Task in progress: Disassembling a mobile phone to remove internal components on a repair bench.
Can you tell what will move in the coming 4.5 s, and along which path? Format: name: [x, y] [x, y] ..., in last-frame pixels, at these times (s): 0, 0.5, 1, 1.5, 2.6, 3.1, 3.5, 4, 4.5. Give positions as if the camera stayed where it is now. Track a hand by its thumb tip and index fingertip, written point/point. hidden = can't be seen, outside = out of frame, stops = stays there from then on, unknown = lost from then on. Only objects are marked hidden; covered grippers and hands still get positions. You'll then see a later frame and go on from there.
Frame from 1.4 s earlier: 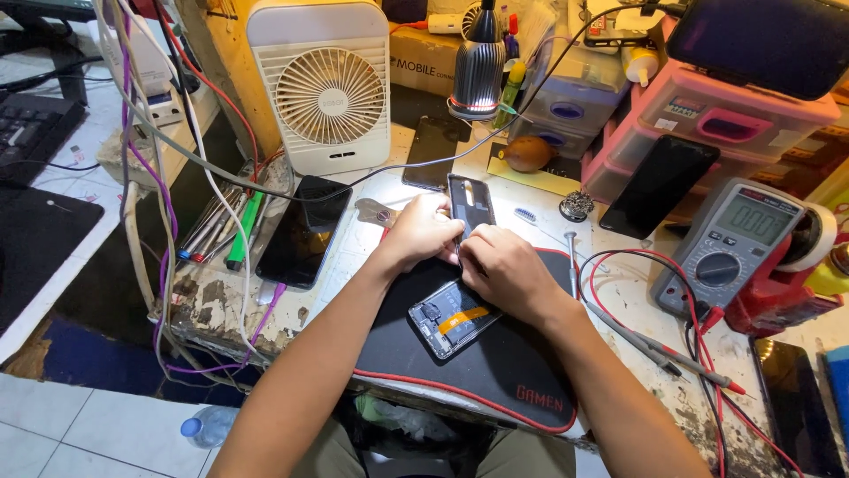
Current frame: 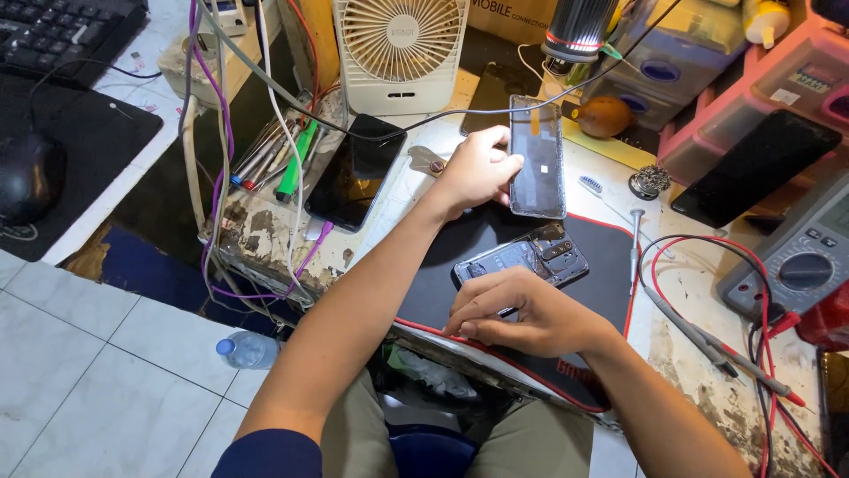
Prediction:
dark phone back cover: [536, 157] [537, 157] [536, 157] [559, 160] [589, 169] [592, 155] [589, 157] [592, 167] [602, 173]
left hand: [517, 161]/[522, 153] [521, 161]/[526, 154] [520, 160]/[524, 152] [541, 162]/[551, 141] [538, 190]/[532, 199] [543, 182]/[551, 175] [548, 195]/[558, 187] [546, 200]/[541, 210] [541, 189]/[557, 185]
right hand: [455, 325]/[445, 340] [451, 345]/[433, 346] [448, 341]/[439, 341] [606, 173]/[613, 178] [594, 179]/[602, 196] [611, 176]/[669, 154] [557, 182]/[558, 172] [558, 186]/[556, 186] [566, 186]/[562, 187]

